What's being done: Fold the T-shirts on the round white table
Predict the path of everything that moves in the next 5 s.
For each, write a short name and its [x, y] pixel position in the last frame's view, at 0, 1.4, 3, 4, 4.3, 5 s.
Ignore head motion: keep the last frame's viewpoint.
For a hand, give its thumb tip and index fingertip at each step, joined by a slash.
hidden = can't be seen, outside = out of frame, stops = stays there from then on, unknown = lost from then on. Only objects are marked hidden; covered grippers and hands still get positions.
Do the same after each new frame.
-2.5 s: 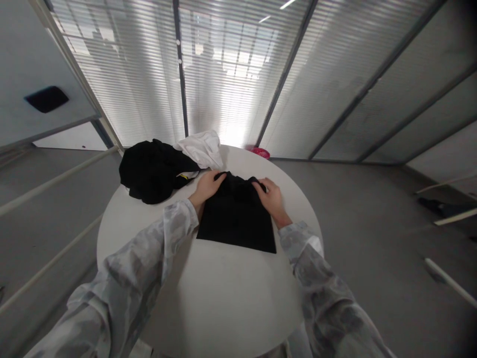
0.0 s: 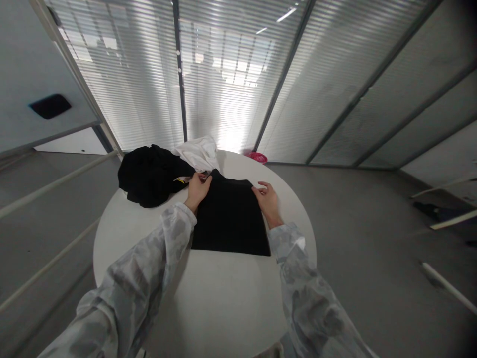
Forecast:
folded black T-shirt: [230, 215] [228, 220] [226, 213] [222, 226] [222, 225] [220, 222]
left hand: [210, 177]/[205, 177] [202, 219]/[194, 205] [194, 237]/[189, 234] [196, 204]/[188, 208] [200, 189]/[194, 189] [195, 186]/[193, 184]
right hand: [254, 188]/[258, 184] [252, 212]/[264, 203] unknown

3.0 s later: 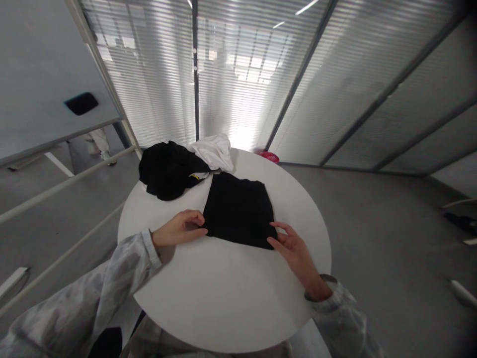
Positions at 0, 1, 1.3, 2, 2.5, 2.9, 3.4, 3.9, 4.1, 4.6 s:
folded black T-shirt: [238, 211] [233, 223] [233, 223] [231, 219] [231, 218] stops
left hand: [207, 232]/[202, 229] [209, 200]/[201, 204] [212, 186]/[206, 186] [207, 183]/[206, 181] [208, 183]/[207, 181] [214, 189]/[209, 180] [207, 187]/[208, 174] [221, 202]/[221, 188] [220, 199]/[218, 185] [219, 200]/[217, 185]

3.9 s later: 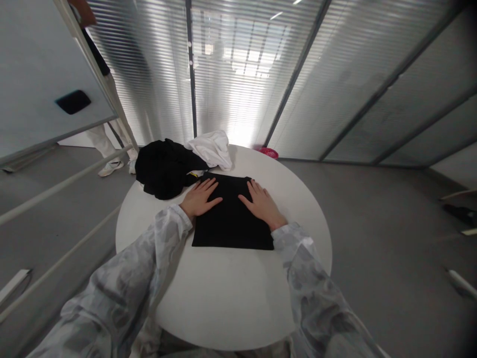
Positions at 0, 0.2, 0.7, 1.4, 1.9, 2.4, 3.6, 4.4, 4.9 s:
folded black T-shirt: [231, 212] [231, 212] [231, 212] [231, 211] [231, 210] [234, 212] [233, 218] [230, 223] [231, 219]
left hand: [221, 199]/[221, 185] [219, 197]/[217, 182] [219, 197]/[217, 183] [220, 200]/[217, 183] [236, 264]/[250, 229] [236, 295]/[262, 258] [251, 313]/[276, 275] [227, 202]/[225, 187] [219, 189]/[211, 176]
right hand: [240, 197]/[246, 183] [243, 194]/[250, 182] [255, 190]/[252, 186] [237, 198]/[244, 183] [240, 197]/[246, 183] [244, 199]/[246, 183] [247, 198]/[247, 184] [235, 202]/[239, 184] [240, 195]/[245, 181]

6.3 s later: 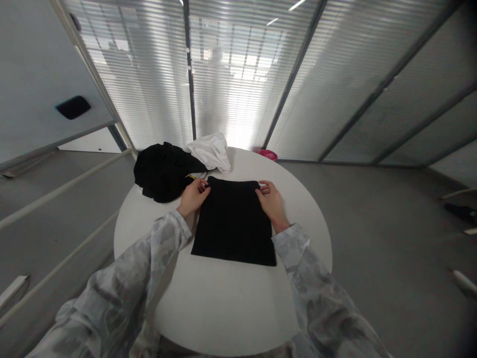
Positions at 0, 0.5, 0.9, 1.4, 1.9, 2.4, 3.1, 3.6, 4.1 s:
left hand: [210, 189]/[207, 185] [210, 191]/[207, 187] [208, 194]/[207, 191] [208, 197]/[206, 193] [222, 212]/[223, 191] [218, 201]/[214, 184] [237, 257]/[250, 225] [230, 225]/[239, 208] [223, 215]/[225, 193]
right hand: [257, 189]/[259, 183] [258, 189]/[261, 182] [256, 191]/[258, 183] [256, 192]/[255, 185] [238, 203]/[242, 186] [242, 197]/[248, 183] [245, 195]/[251, 182] [245, 199]/[248, 185] [244, 215]/[249, 195]

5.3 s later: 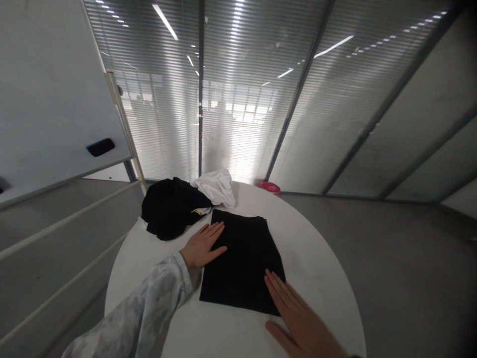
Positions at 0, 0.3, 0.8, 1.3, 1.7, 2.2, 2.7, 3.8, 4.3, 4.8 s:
left hand: [226, 249]/[227, 226] [224, 243]/[228, 226] stops
right hand: [269, 321]/[265, 280] [242, 299]/[240, 262] [221, 354]/[209, 301] [216, 349]/[204, 293] [216, 353]/[199, 314] [243, 274]/[232, 261] [252, 234]/[257, 219] [263, 221]/[263, 225] [271, 225]/[269, 225] [239, 260]/[241, 237]

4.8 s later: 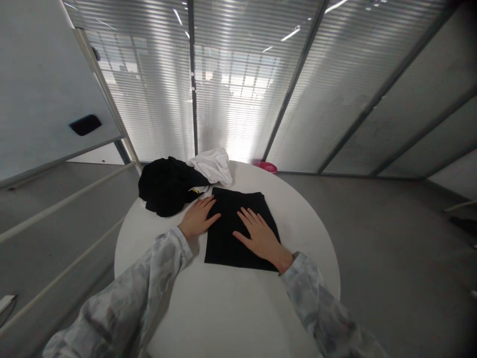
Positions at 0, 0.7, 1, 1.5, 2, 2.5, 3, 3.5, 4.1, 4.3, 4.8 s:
folded black T-shirt: [241, 229] [273, 208] [275, 208] stops
crumpled black T-shirt: [170, 186] [170, 186] [170, 186] [170, 186] [169, 182] [170, 181] [171, 182] [188, 190] [197, 199] stops
left hand: [220, 215]/[218, 201] [219, 216]/[217, 203] [218, 216]/[217, 203] [217, 215]/[217, 204] [181, 190]/[168, 179] [180, 191]/[174, 185] [184, 192]/[183, 188] [218, 219]/[222, 215] [231, 233]/[239, 231] [233, 236]/[242, 234] [234, 244]/[244, 236]
right hand: [236, 232]/[237, 212] [271, 213]/[267, 200] [263, 218]/[265, 203] [264, 214]/[263, 204] [251, 220]/[248, 210] [250, 220]/[248, 210] [250, 220]/[248, 210] [250, 219]/[247, 207] [248, 224]/[240, 214] [249, 222]/[241, 215] [246, 221]/[244, 221]

